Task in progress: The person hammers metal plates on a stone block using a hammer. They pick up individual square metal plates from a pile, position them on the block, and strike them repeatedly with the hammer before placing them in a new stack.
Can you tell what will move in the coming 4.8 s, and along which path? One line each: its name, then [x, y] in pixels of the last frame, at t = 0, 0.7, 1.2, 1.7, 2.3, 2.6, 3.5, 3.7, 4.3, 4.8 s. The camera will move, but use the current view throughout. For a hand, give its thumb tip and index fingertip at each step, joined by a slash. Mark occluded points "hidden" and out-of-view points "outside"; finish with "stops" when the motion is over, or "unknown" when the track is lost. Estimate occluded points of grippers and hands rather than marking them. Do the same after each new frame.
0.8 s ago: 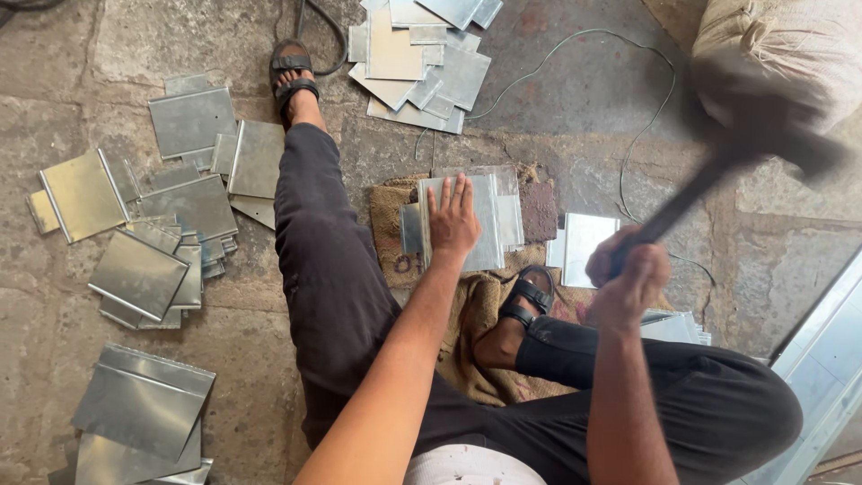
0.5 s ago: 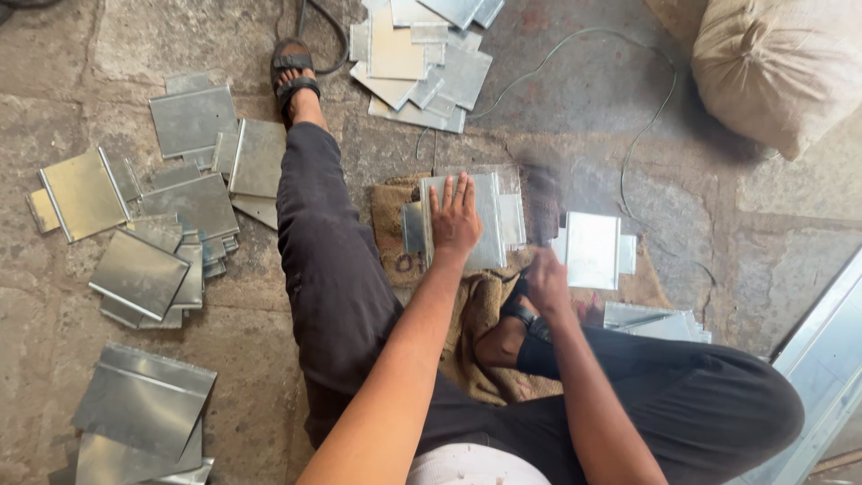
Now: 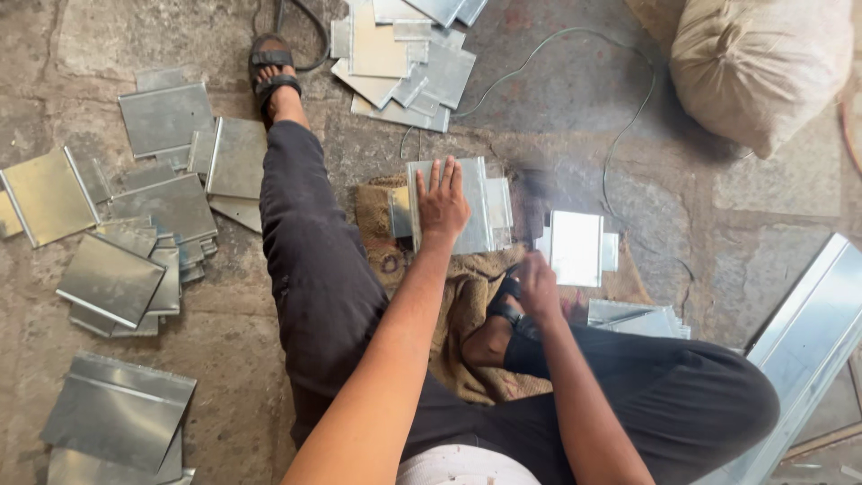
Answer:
dark metal hammer: [531, 225] [536, 216] [538, 241] [548, 217] [505, 221] [722, 230] [540, 235] [498, 211] [477, 237] [475, 200]
square silver metal plate with tabs: [451, 206] [445, 190] [426, 176] [435, 170] [437, 165] [441, 168] [450, 168] [451, 164] [455, 167] [457, 169]
left hand: [458, 189]/[457, 157] [455, 162]/[452, 129] [392, 143]/[377, 147] [410, 161]/[381, 168] [414, 162]/[386, 168] [415, 160]/[388, 164] [425, 155]/[397, 154] [424, 155]/[399, 152] [426, 158]/[404, 154] [431, 155]/[408, 143]
right hand: [533, 247]/[526, 260] [540, 264]/[528, 283] [544, 261]/[527, 283] [546, 262]/[532, 277] [519, 257]/[517, 263] [622, 289]/[600, 271] [518, 269]/[514, 269] [516, 266]/[509, 281] [491, 278]/[493, 290] [483, 242]/[475, 254]

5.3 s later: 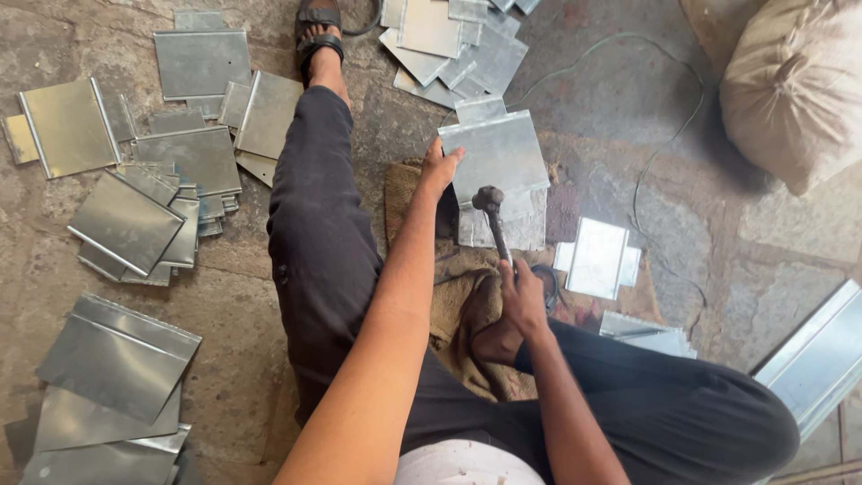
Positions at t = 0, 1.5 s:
dark metal hammer: [497, 233] [565, 205]
square silver metal plate with tabs: [493, 158] [475, 164]
left hand: [468, 142]/[455, 127] [448, 148]/[423, 133]
right hand: [510, 257]/[508, 264] [557, 228]/[548, 237]

